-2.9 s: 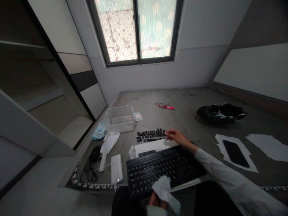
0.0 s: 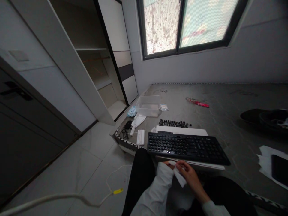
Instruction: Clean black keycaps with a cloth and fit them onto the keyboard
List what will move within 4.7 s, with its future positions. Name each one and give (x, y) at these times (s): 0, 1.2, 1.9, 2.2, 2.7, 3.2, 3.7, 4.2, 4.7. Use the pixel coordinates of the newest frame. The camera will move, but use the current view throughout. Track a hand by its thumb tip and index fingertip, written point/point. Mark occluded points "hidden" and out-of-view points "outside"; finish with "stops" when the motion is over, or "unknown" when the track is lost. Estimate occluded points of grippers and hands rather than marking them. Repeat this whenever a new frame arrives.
white cloth: (177, 172) (179, 168) (175, 167) (175, 168) (174, 167) (177, 168) (176, 166) stops
black keycap: (176, 165) (177, 164) hidden hidden hidden (181, 163) (179, 157) (177, 162) (178, 162)
left hand: (178, 165)/(177, 165) (179, 166)/(176, 163) (179, 167)/(176, 164) (175, 164)/(176, 163) (176, 163)/(174, 164) (178, 162)/(175, 163) (176, 161)/(173, 162) (176, 160)/(173, 161) (176, 159)/(171, 160)
right hand: (176, 164)/(176, 166) (179, 165)/(178, 162) (178, 164)/(175, 162) (176, 166)/(172, 163) (175, 166)/(173, 161) (180, 162)/(177, 159) (180, 164)/(178, 158) (177, 165)/(176, 158) (179, 164)/(179, 162)

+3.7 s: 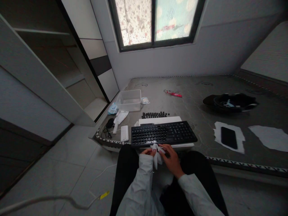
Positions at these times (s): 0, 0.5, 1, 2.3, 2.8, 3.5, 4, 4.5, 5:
white cloth: (157, 154) (157, 154) (157, 153) (150, 155) (150, 154) (154, 154) (155, 154) (152, 155) (150, 155)
black keycap: (159, 146) (158, 150) (159, 150) (159, 128) stops
left hand: (157, 149)/(155, 151) (157, 149)/(155, 150) (156, 148)/(153, 149) (149, 148)/(149, 151) (149, 148)/(150, 151) (152, 148)/(152, 150) (152, 148)/(153, 150) (150, 149)/(150, 151) (147, 149)/(148, 151)
right hand: (161, 151)/(158, 146) (158, 153)/(157, 147) (160, 152)/(159, 150) (159, 128)/(158, 128) stops

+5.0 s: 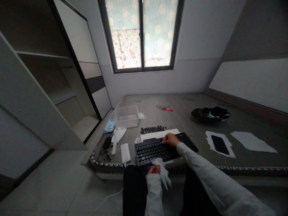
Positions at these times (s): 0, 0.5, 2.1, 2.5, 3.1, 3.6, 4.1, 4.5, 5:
white cloth: (163, 172) (168, 170) hidden (172, 157) (171, 153) (172, 153) (174, 154) (172, 158) (174, 171)
black keycap: hidden hidden hidden hidden hidden (159, 126) (163, 120) (180, 131) (178, 165)
left hand: (159, 165)/(159, 168) (166, 164)/(164, 166) unknown
right hand: (163, 143)/(164, 142) (170, 166)/(170, 166) (180, 164)/(181, 174) (185, 158)/(187, 171) (164, 121)/(166, 125) (158, 126)/(159, 126) (162, 121)/(162, 120) (180, 132)/(179, 131) (182, 165)/(179, 164)

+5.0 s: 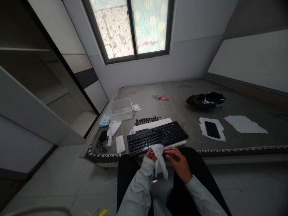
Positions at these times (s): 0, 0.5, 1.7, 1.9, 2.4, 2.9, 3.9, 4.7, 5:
black keycap: (164, 154) (166, 160) (162, 157) (164, 158) hidden hidden hidden hidden (160, 156)
right hand: (167, 154)/(166, 152) (165, 162)/(165, 160) (163, 157)/(161, 157) (163, 158)/(161, 156) (163, 157)/(160, 154) (163, 157)/(159, 154) (159, 160)/(158, 153) (161, 158)/(160, 158) (163, 156)/(161, 155)

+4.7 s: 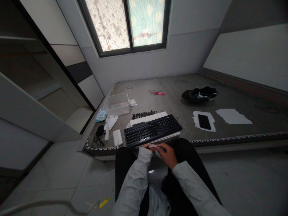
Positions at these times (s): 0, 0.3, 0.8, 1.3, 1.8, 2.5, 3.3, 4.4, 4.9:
black keycap: hidden (155, 146) (155, 145) (155, 145) (156, 145) (155, 146) (156, 144) (155, 146) (160, 141)
right hand: (156, 147)/(155, 148) (157, 146)/(156, 145) (156, 148)/(153, 146) (156, 147)/(155, 144) (156, 147)/(156, 145) (155, 149)/(154, 145) (157, 146)/(157, 143) (156, 148)/(154, 145) (160, 141)/(160, 139)

